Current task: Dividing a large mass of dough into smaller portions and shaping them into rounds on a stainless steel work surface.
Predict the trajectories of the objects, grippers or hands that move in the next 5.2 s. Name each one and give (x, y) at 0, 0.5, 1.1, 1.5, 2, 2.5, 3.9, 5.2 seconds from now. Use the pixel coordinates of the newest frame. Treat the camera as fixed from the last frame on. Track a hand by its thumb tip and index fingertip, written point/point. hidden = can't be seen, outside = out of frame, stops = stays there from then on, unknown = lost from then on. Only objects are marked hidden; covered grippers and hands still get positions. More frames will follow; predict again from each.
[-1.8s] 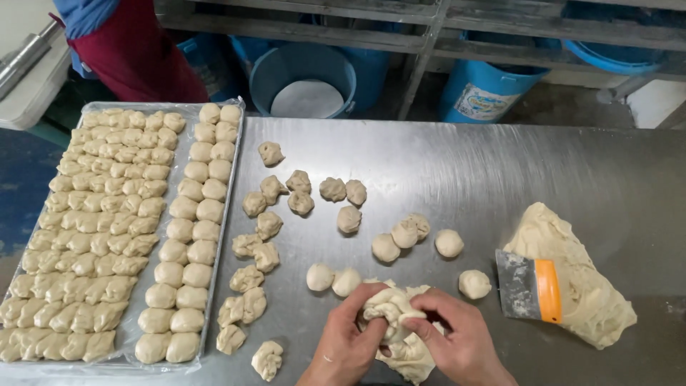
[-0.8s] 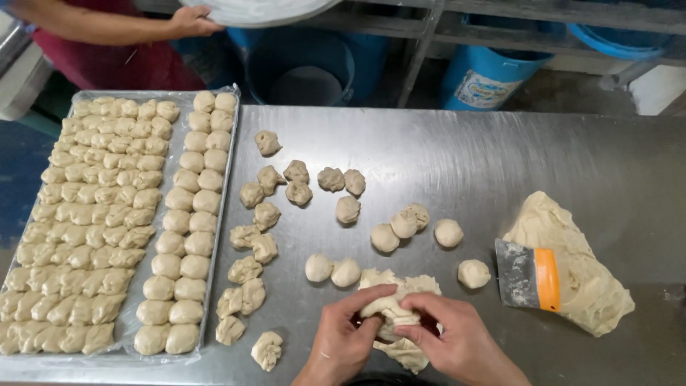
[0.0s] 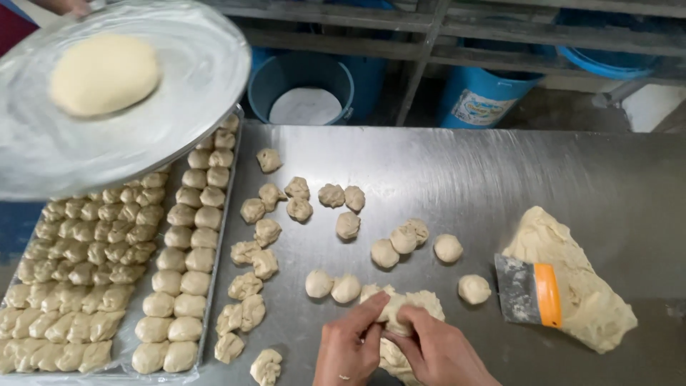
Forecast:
pale dough portion: (394, 315) (384, 351) (392, 342) outside (310, 260) stops
pale dough portion: (266, 367) (266, 367) (266, 367) (266, 367) (266, 367) (266, 367) (266, 367) (367, 325)
ragged flat dough mass: (413, 316) (413, 316) (413, 316) (413, 316) (399, 351) (395, 352) (384, 347) (398, 366)
left hand: (375, 322)/(383, 296) (356, 350)/(384, 323) (381, 326)/(395, 315) outside/(423, 360) (390, 324)/(369, 273) (407, 348)/(407, 325) (433, 341)/(426, 324) (372, 324)/(386, 318)
right hand: (398, 337)/(402, 317) (410, 362)/(399, 340) (412, 345)/(407, 334) (409, 385)/(395, 368) (394, 321)/(385, 299) (410, 345)/(398, 341) (434, 348)/(427, 357) (391, 342)/(392, 312)

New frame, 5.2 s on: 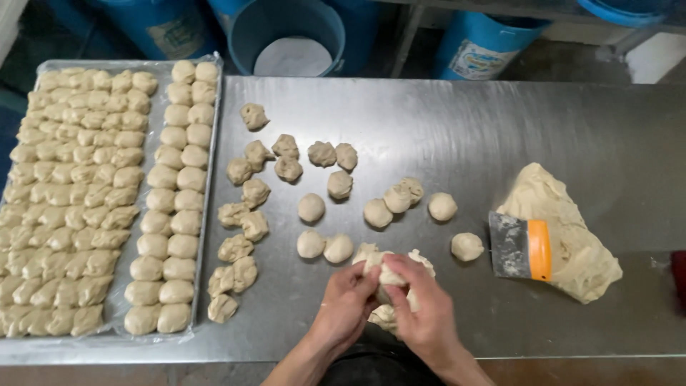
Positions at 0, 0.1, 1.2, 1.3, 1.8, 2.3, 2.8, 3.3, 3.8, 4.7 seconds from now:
pale dough portion: (377, 269) (376, 281) (388, 286) (384, 283) (396, 272) (369, 249) (386, 256) (400, 275) (404, 279) (382, 291)
left hand: (379, 270)/(392, 266) (362, 280)/(380, 281) (414, 266)/(419, 263) (397, 270)/(403, 262) (403, 279)/(397, 263) (362, 246)/(366, 230) (385, 267)/(382, 244) (390, 282)/(392, 256) (384, 286)/(398, 253) (369, 307)/(375, 267)
right hand: (397, 288)/(400, 259) (383, 300)/(381, 274) (545, 287)/(535, 253) (493, 288)/(487, 266) (411, 284)/(411, 272) (431, 286)/(431, 277) (402, 276)/(403, 263) (419, 296)/(421, 287) (405, 297)/(408, 279) (391, 312)/(393, 299)

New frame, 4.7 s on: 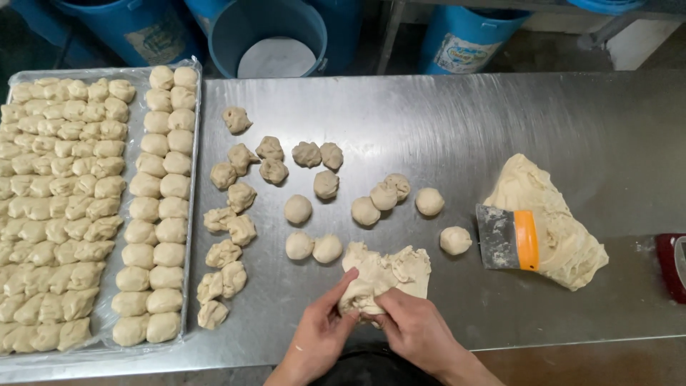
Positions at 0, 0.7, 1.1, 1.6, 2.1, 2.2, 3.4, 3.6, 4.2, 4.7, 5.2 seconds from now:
pale dough portion: (364, 297) (363, 314) (363, 314) (357, 290) (360, 309) (345, 293) (319, 221) stops
ragged flat dough mass: (394, 277) (394, 277) (394, 277) (394, 277) (394, 277) (394, 277) (376, 304) (382, 312) stops
small dough scrap: hidden hidden hidden hidden hidden hidden (428, 326) (447, 284) (392, 285) (482, 330) (459, 322)
left hand: (355, 314)/(359, 273) (348, 325)/(357, 286) (331, 298)/(364, 281) (347, 282)/(364, 269) (381, 319)/(381, 296) (371, 296)/(365, 286) (399, 289)/(387, 273) (371, 269)/(366, 258) (387, 295)/(388, 281) (362, 288)/(360, 272) (255, 228)/(240, 222)
right hand: (377, 317)/(379, 304) (380, 321)/(372, 305) (385, 323)/(376, 296) (378, 299)/(383, 284) (387, 292)/(376, 287) (422, 271)/(405, 269) (435, 330)/(421, 315) (466, 283)/(442, 257) (382, 277)/(384, 269) (478, 332)/(468, 341) (481, 278)/(457, 315)

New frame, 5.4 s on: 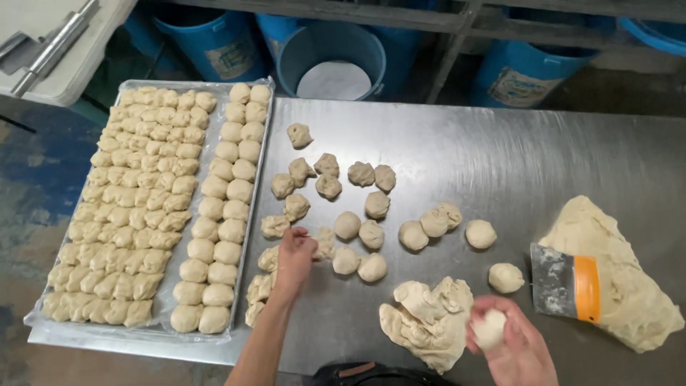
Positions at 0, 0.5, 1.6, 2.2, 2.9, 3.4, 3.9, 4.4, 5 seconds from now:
pale dough portion: (323, 243) (403, 302) (457, 299) (420, 278) (436, 298) (445, 314) (429, 315) (428, 305) (379, 314)
small dough scrap: (489, 328) (442, 300) hidden hidden hidden hidden hidden hidden hidden
left hand: (313, 241)/(309, 233) (412, 267)/(420, 287) (441, 307)/(434, 280) (405, 279)/(409, 262) (425, 299)/(423, 281) (418, 308)/(430, 285) (417, 315)/(426, 272) (412, 316)/(416, 279) (367, 333)/(386, 267)
right hand: (508, 300)/(486, 309) (449, 312)/(444, 284) (473, 266)/(450, 274) (457, 302)/(457, 272) (448, 306)/(450, 288) (442, 328)/(446, 302) (436, 337)/(439, 304) (433, 325)/(445, 312) (391, 330)/(402, 306)

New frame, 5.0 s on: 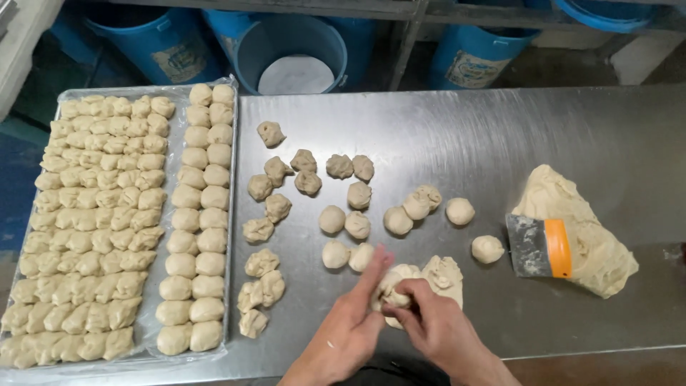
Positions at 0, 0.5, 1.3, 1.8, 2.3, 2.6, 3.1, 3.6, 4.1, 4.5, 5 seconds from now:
pale dough portion: (397, 287) (334, 299) (386, 286) (396, 286) (405, 290) (432, 290) (428, 299) (422, 299) (394, 314) (419, 285) (423, 285)
left hand: (374, 313)/(381, 247) (319, 299)/(337, 279) (378, 279)/(390, 264) (399, 290)/(395, 269) (401, 297)/(401, 270) (414, 301)/(415, 263) (433, 304)/(433, 280) (418, 297)/(424, 279) (394, 308)/(400, 294) (417, 284)/(418, 269) (426, 288)/(424, 265)
right hand: (393, 307)/(399, 282) (354, 312)/(353, 285) (405, 289)/(397, 280) (408, 299)/(403, 281) (427, 304)/(423, 288) (444, 309)/(438, 269) (449, 305)/(439, 286) (443, 298)/(429, 275) (442, 279)/(437, 255) (495, 279)/(484, 266) (463, 310)/(452, 282)

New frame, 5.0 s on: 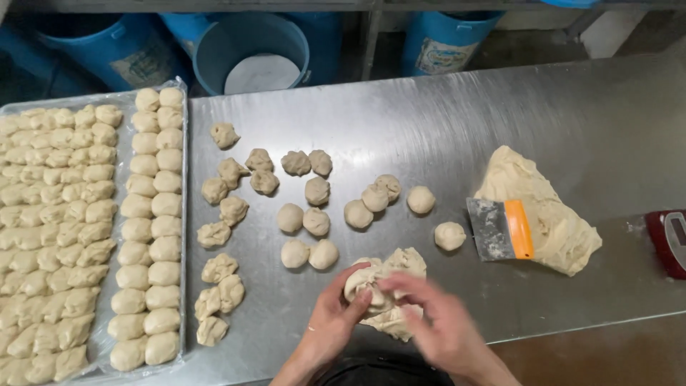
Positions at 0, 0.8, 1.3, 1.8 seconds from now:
pale dough portion: (368, 287) (386, 313) (383, 314) (393, 325)
left hand: (368, 290)/(371, 267) (391, 326)/(379, 248) (361, 309)/(389, 281) (369, 321)/(417, 284)
right hand: (402, 313)/(392, 284) (383, 332)/(385, 310) (387, 330)/(394, 296) (399, 308)/(385, 302)

